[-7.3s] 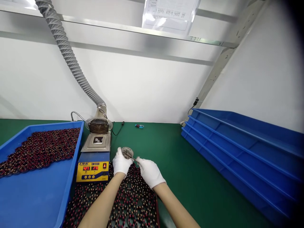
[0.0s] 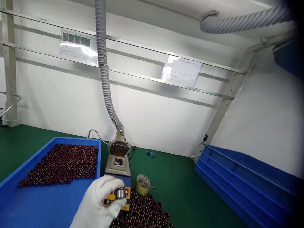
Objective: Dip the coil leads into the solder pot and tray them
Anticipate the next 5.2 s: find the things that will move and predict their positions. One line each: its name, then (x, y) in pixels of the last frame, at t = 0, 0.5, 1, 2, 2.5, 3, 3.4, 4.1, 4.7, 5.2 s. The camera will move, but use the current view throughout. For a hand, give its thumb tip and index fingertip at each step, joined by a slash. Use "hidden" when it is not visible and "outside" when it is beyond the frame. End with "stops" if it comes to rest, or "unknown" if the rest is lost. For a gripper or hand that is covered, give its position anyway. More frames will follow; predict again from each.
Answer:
metal-cased coil with red windings: (121, 193) (128, 197) (129, 192) (123, 196) (122, 198) (126, 195) (129, 193) (128, 196) (126, 189) (126, 195)
left hand: (119, 194)/(123, 186) (119, 202)/(131, 191) (122, 192)/(128, 184) (120, 193)/(120, 186) (120, 188)/(123, 189) (114, 181)/(117, 182) (129, 202)/(134, 185) (123, 194)/(126, 194) (114, 188)/(117, 187) (116, 175)/(117, 175)

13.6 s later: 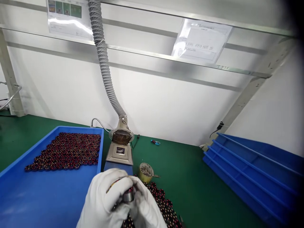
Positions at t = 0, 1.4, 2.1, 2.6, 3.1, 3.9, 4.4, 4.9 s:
metal-cased coil with red windings: (128, 194) (129, 196) (127, 191) (126, 192) (124, 191) (125, 194) (125, 190) (118, 199)
left hand: (124, 194)/(130, 181) (129, 198)/(129, 191) (128, 199)/(131, 189) (121, 189)/(124, 189) (119, 186)/(120, 192) (117, 197)/(123, 192) (119, 192)/(123, 194) (118, 181)/(120, 184)
right hand: (135, 193)/(127, 183) (140, 187)/(134, 181) (126, 189)/(128, 179) (126, 187)/(125, 181) (127, 190)/(121, 183) (131, 193)/(125, 180) (124, 193)/(125, 184) (123, 202)/(120, 201)

